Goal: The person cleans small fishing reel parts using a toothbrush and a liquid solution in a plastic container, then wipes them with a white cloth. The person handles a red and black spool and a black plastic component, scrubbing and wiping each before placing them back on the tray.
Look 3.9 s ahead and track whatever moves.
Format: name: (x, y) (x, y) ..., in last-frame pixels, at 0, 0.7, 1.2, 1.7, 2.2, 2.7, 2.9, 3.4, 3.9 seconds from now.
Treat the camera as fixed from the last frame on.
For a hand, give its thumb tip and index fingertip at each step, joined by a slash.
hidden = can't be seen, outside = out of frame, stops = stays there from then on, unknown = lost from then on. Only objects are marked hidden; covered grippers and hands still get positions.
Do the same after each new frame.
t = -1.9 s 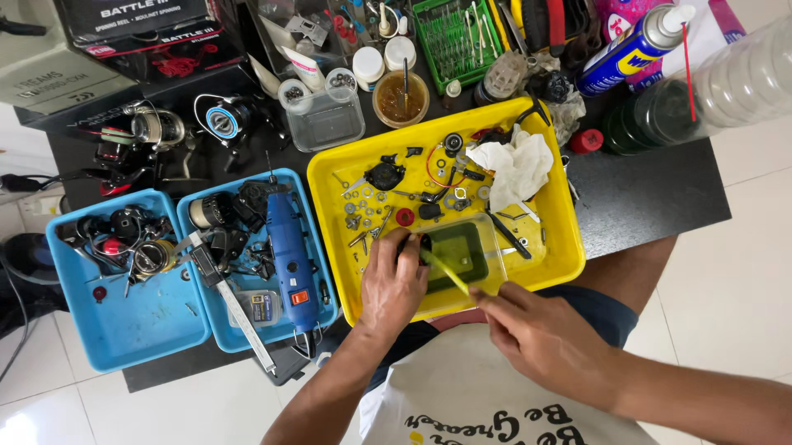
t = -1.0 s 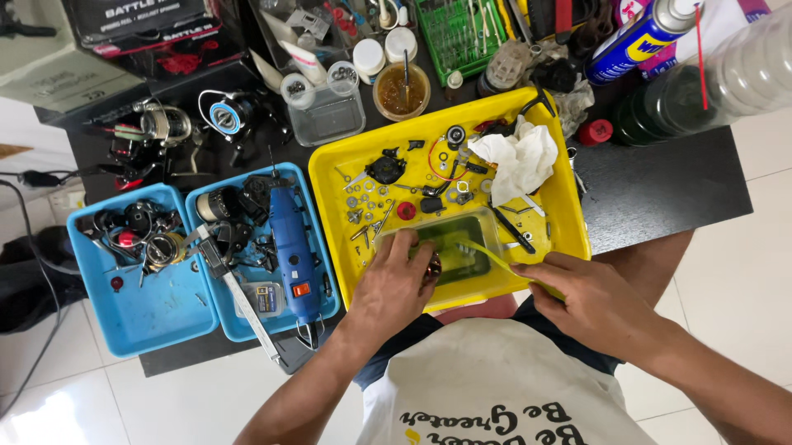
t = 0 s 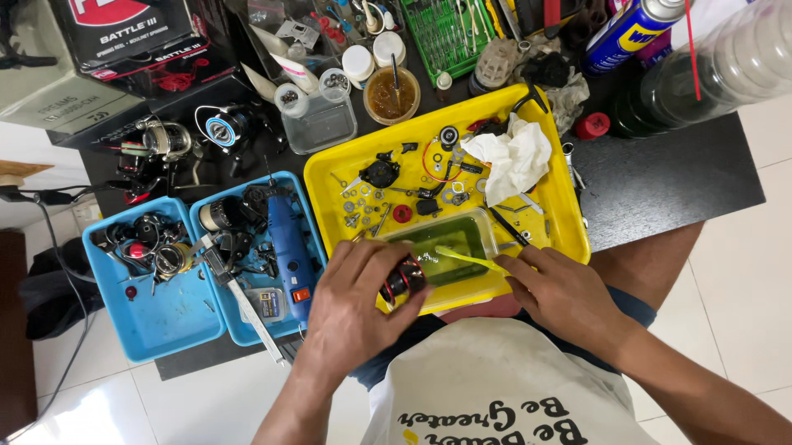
red and black spool: (402, 279) (425, 275) (421, 271) (417, 279) (423, 282) (409, 273) (387, 270) (364, 270) (370, 274)
yellow-green toothbrush: (476, 261) (478, 272) (467, 273) (451, 284) (458, 280) (463, 277) (450, 271) (452, 265) (463, 266)
left hand: (429, 287)/(413, 246) (429, 284)/(426, 251) (420, 283)/(417, 257) (438, 300)/(420, 256) (441, 307)/(421, 257) (424, 295)/(404, 249) (400, 290)/(376, 251) (378, 286)/(354, 255) (384, 288)/(360, 258)
right hand: (512, 281)/(499, 266) (504, 286)/(492, 263) (492, 280)/(481, 252) (441, 302)/(432, 257) (449, 292)/(435, 266) (468, 280)/(462, 263) (469, 285)/(469, 268) (482, 279)/(479, 262) (516, 275)/(491, 264)

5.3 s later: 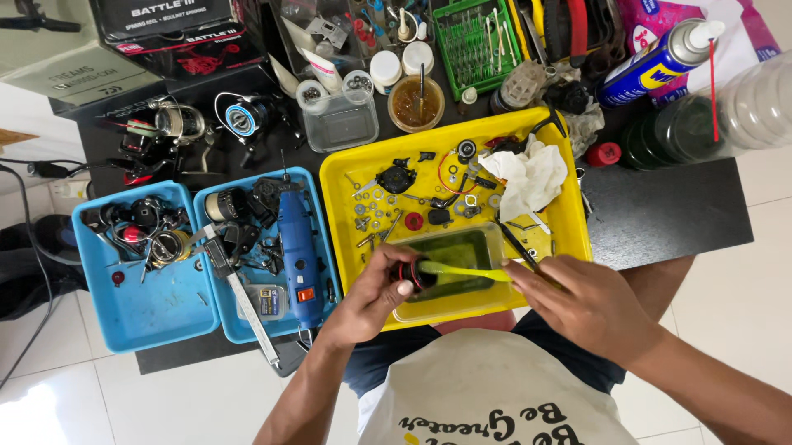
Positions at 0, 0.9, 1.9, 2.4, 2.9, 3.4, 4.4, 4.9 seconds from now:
red and black spool: (416, 274) (425, 270) (423, 263) (421, 256) (426, 271) (431, 255) (421, 270) (427, 264)
yellow-green toothbrush: (476, 272) (483, 261) (483, 286) (486, 254) (485, 267) (505, 292) (482, 287) (478, 287)
left hand: (406, 285)/(411, 264) (411, 264)/(428, 255) (428, 275)/(434, 269) (419, 267)/(417, 242) (419, 260)/(434, 257) (437, 274)/(435, 258) (431, 280)/(414, 252) (405, 251)/(424, 233)
right hand: (523, 285)/(504, 270) (545, 252)/(511, 240) (525, 300)/(511, 323) (530, 261)/(512, 246) (542, 262)/(513, 244) (525, 294)/(508, 330) (505, 303)/(504, 284) (528, 190)/(533, 179)

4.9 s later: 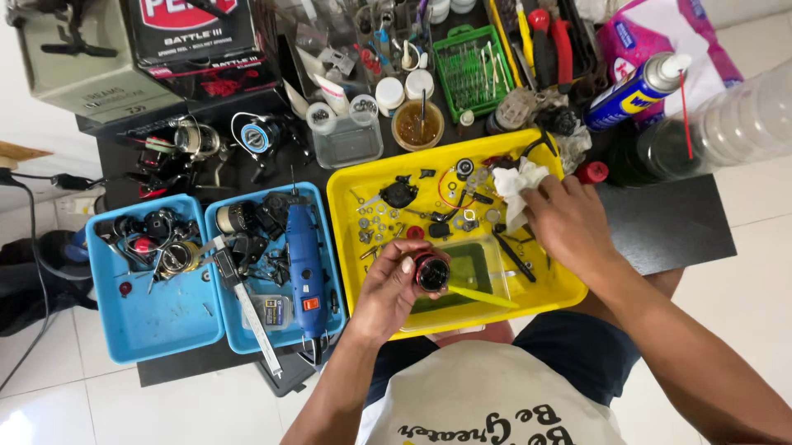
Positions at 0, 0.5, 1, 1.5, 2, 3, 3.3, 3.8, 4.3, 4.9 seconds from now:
red and black spool: (429, 272) (439, 266) (445, 259) (445, 265) (453, 286) (449, 279) (445, 276) (414, 278) (434, 290) (449, 283)
white tissue cloth: (515, 189) (522, 231) (475, 271) (463, 276) (468, 311) (464, 294) (463, 291) (517, 279) (524, 317) (473, 299)
left hand: (409, 260)/(426, 243) (418, 259)/(431, 241) (442, 262)/(442, 244) (438, 261)/(433, 244) (431, 270)/(442, 269) (433, 258)/(445, 260) (436, 276)/(439, 259) (387, 232)/(427, 253) (405, 243)/(446, 273) (422, 244)/(459, 273)
right hand: (524, 205)/(528, 196) (540, 236)/(546, 218) (483, 276)/(467, 256) (479, 290)/(465, 273) (467, 291)/(470, 287) (473, 301)/(465, 292) (460, 275)/(457, 276) (521, 280)/(518, 243) (534, 292)/(535, 278) (481, 333)/(464, 293)

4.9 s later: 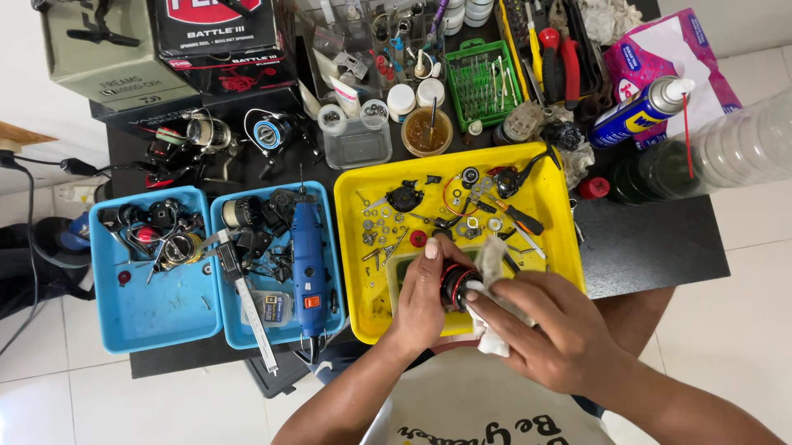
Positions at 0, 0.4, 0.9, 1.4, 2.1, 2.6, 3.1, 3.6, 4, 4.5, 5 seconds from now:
red and black spool: (458, 286) (458, 281) (459, 274) (445, 259) (374, 259) (396, 275) (419, 285) (419, 301) (421, 300) stops
white tissue cloth: (490, 297) (489, 317) (498, 273) (456, 288) (440, 287) (466, 281) (508, 255) (501, 262) (501, 270) (534, 287) (585, 308)
left hand: (434, 245)/(467, 276) (436, 244)/(463, 270) (442, 275)/(455, 253) (431, 218)/(446, 244) (347, 263)/(362, 250) (367, 267)/(387, 260) (437, 289)/(427, 269) (428, 310)/(433, 291) (433, 310)/(433, 281) (435, 306)/(431, 279) (444, 313)/(421, 279)
right hand: (489, 335)/(474, 295) (491, 296)/(472, 288) (481, 288)/(471, 291) (477, 269)/(454, 266) (460, 303)/(447, 279) (487, 298)/(465, 284) (512, 276)/(510, 261) (493, 285)/(493, 273) (507, 289)/(512, 285) (575, 296)/(528, 283) (592, 314)/(564, 294)

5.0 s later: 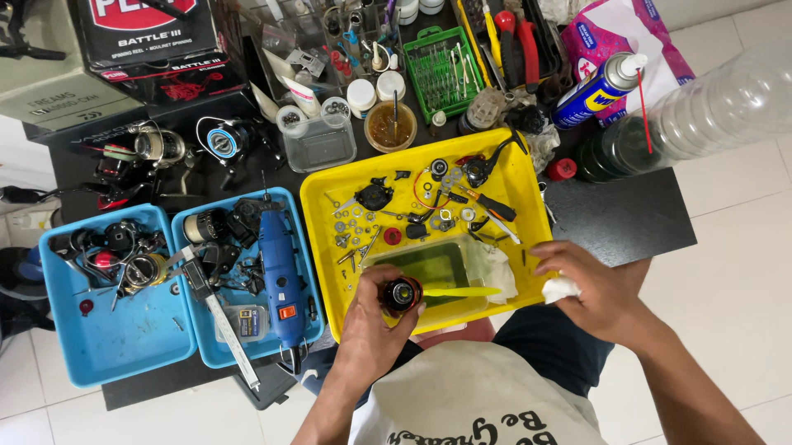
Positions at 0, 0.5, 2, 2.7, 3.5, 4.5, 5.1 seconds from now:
red and black spool: (400, 294) (425, 299) (439, 303) (455, 310) (444, 299) (447, 322) (457, 298)
white tissue cloth: (559, 289) (529, 242) (457, 298) (467, 305) (469, 308) (459, 309) (487, 286)
left hand: (421, 308)/(394, 277) (442, 313)/(428, 280) (461, 324)/(444, 277) (463, 320)/(457, 286) (459, 323)/(453, 294) (455, 345)/(446, 227) (460, 319)/(440, 261)
right hand: (567, 294)/(538, 277) (523, 257)/(524, 229) (462, 302)/(458, 297) (464, 310)/(473, 309) (474, 320)/(470, 311) (481, 327)/(453, 303) (471, 287)/(454, 281)

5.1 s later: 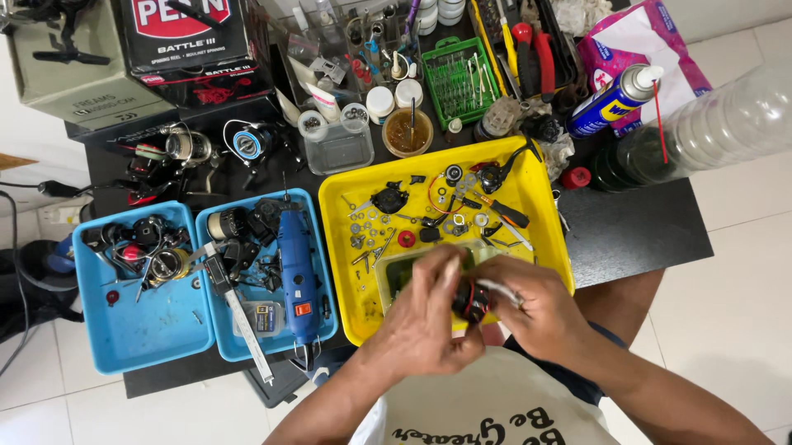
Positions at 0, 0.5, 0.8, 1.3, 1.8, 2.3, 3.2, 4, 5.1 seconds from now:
red and black spool: (470, 300) (455, 282) (460, 274) (434, 284) (428, 284) (430, 281) (441, 271) (446, 273) (440, 292)
white tissue cloth: (500, 290) (449, 257) (484, 262) (439, 266) (439, 269) (440, 263) (475, 263) (529, 280) (531, 257)
left hand: (472, 322)/(455, 263) (473, 298)/(458, 248) (476, 294)/(449, 242) (411, 265)/(423, 249) (387, 267)/(408, 254) (389, 262)/(407, 243) (426, 294)/(412, 238) (460, 292)/(432, 260) (430, 318)/(421, 271)
right hand: (484, 291)/(467, 285) (470, 290)/(456, 260) (480, 263)/(462, 253) (455, 268)/(434, 259) (442, 275)/(429, 266) (447, 270)/(426, 258) (458, 264)/(441, 249) (506, 286)/(506, 270) (518, 271)/(509, 249)

